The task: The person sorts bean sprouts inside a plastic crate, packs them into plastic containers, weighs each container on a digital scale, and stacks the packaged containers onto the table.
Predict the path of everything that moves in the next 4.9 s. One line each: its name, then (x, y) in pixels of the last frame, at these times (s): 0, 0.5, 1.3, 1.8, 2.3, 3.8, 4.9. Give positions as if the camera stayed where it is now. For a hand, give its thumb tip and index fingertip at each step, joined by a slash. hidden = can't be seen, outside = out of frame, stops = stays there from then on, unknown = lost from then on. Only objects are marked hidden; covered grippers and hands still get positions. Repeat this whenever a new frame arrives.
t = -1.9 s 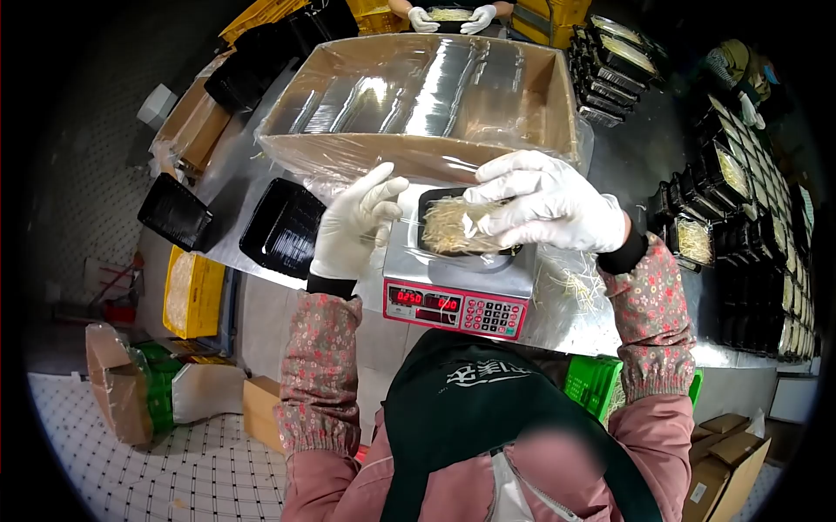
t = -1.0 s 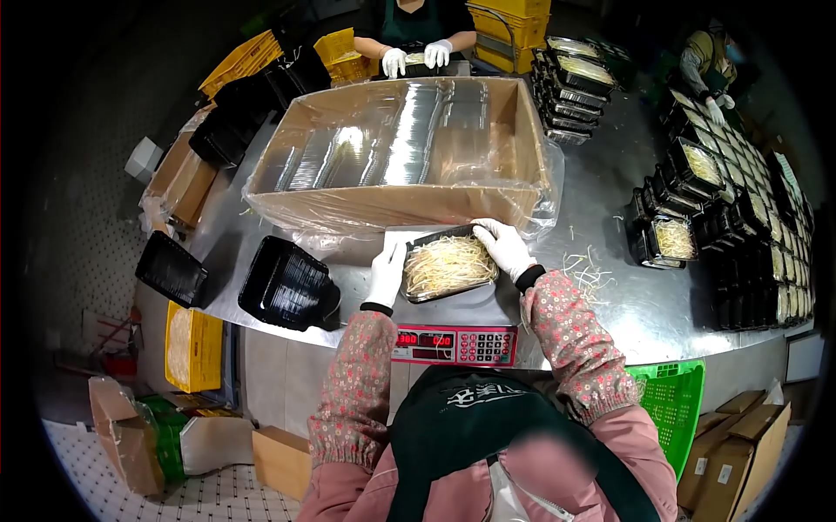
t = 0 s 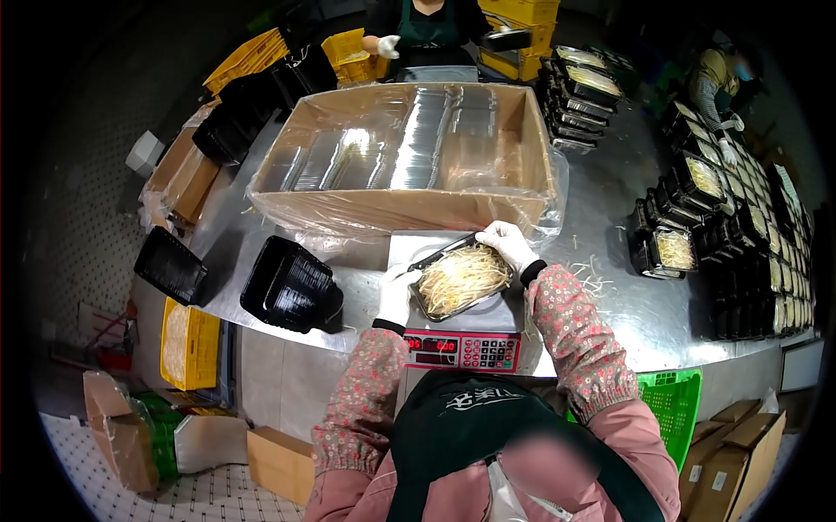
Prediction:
black plastic tray of bean sprouts: (460, 277) (460, 272) (460, 265) (453, 261) (457, 265) (686, 243) (686, 243)
clear plastic lid: (460, 274) (459, 269) (460, 262) (453, 259) (456, 263) (690, 240) (690, 240)
left hand: (414, 271)/(415, 262) (428, 309)/(427, 307) (429, 293)/(425, 292) (456, 284)/(475, 299) (452, 279)/(463, 293) (487, 269)/(471, 238) (307, 307)/(264, 299)
right hand: (478, 234)/(484, 239) (504, 275)/(512, 271) (499, 277)/(508, 275) (461, 230)/(467, 221) (441, 236)/(441, 215) (661, 290)/(663, 290) (518, 312)/(512, 278)

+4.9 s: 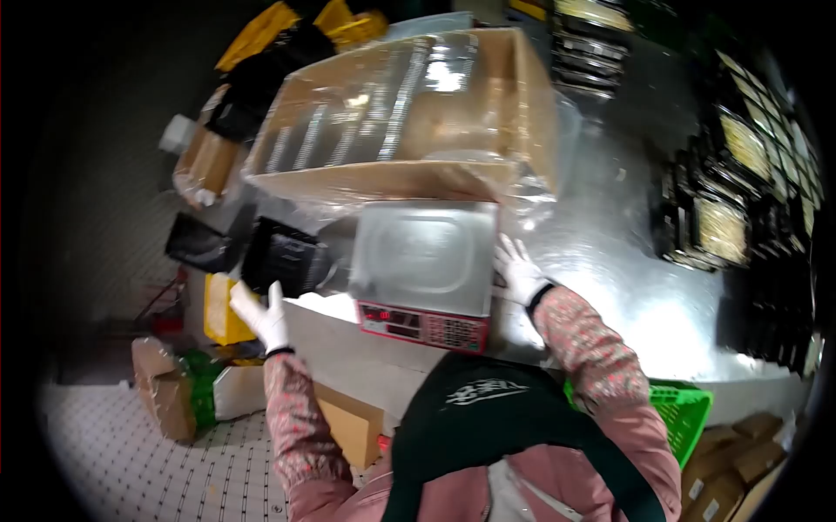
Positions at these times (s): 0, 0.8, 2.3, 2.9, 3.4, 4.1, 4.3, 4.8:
black plastic tray: (277, 257) (280, 186) (591, 309) stops
left hand: (271, 285)/(237, 281) (293, 222)/(283, 221) (566, 432)/(577, 421) (569, 467)/(575, 467) (572, 470)/(574, 462) (597, 412)/(601, 411) (600, 416)/(598, 407) (607, 413)/(617, 408)
right hand: (492, 291)/(490, 252) (610, 332)/(616, 329) (581, 454)/(584, 452) (568, 475)/(569, 473) (555, 476)/(559, 468) (594, 477)/(608, 464) (619, 477)/(609, 494) (631, 498)/(642, 492)

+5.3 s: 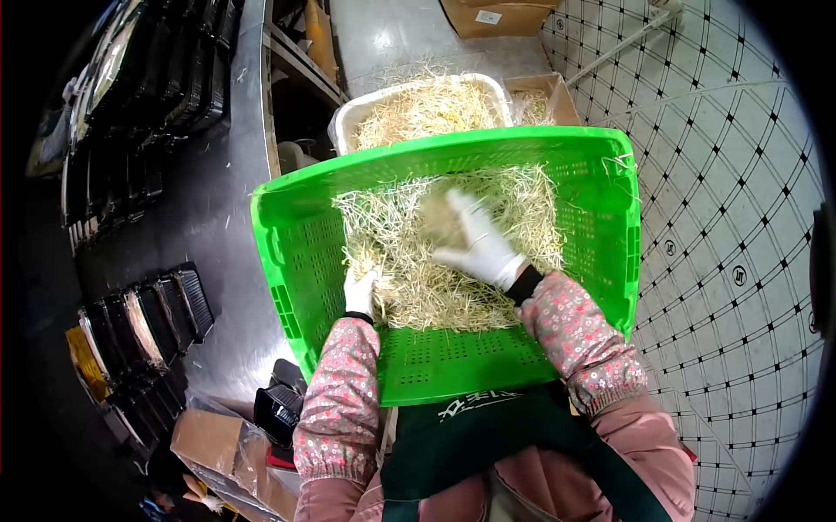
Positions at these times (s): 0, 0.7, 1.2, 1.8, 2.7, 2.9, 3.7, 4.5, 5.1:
left hand: (372, 272)/(367, 257) (383, 254)/(389, 251) (379, 274)/(375, 265) (405, 271)/(401, 261) (412, 298)/(406, 283) (435, 270)/(411, 243) (447, 334)/(454, 313) (431, 280)/(421, 258) (436, 246)/(446, 238)
right hand: (438, 249)/(454, 190) (402, 275)/(403, 237) (505, 235)/(513, 203) (517, 234)/(512, 222) (498, 274)/(491, 253) (479, 267)/(477, 222) (512, 301)/(509, 288) (488, 264)/(487, 237) (450, 249)/(446, 228)

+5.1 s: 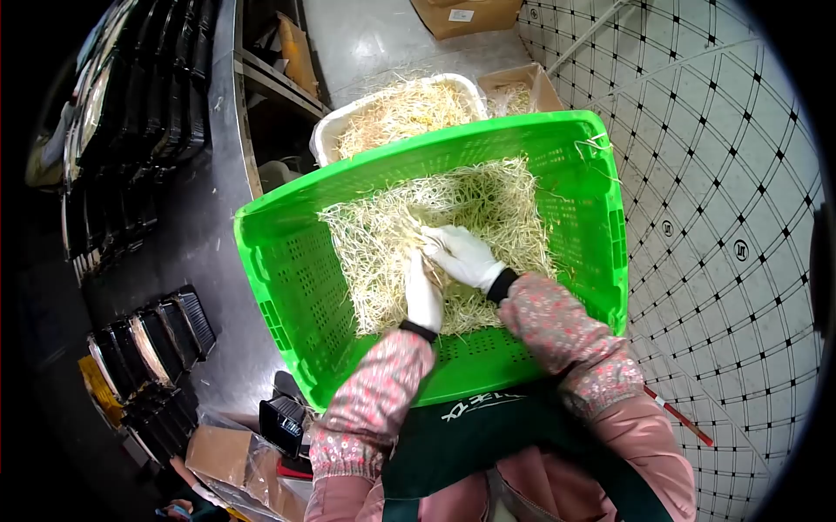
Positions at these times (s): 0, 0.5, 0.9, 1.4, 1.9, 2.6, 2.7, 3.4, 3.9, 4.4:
black plastic tray: (282, 418) (282, 418) (282, 418) (282, 418) (282, 418) (285, 397) (282, 401) (313, 487) (327, 498) (326, 495)
handful of bean sprouts: hidden (449, 255) (447, 243) (456, 230) (434, 243) (463, 255) (437, 261) outside outside (323, 521)
left hand: (414, 250)/(425, 241) (437, 292)/(425, 229) (421, 264)/(415, 240) (428, 288)/(419, 244) (256, 439)/(244, 430) (284, 440)/(290, 438) (284, 445)/(288, 439) outside outside (338, 518)/(316, 518)
right hand: (427, 252)/(423, 232) (469, 295)/(452, 227) (471, 244)/(470, 231) (463, 239)/(474, 224) (449, 259)/(456, 236) (456, 260)/(453, 241) (447, 277)/(440, 241) outside outside (327, 516)/(304, 516)

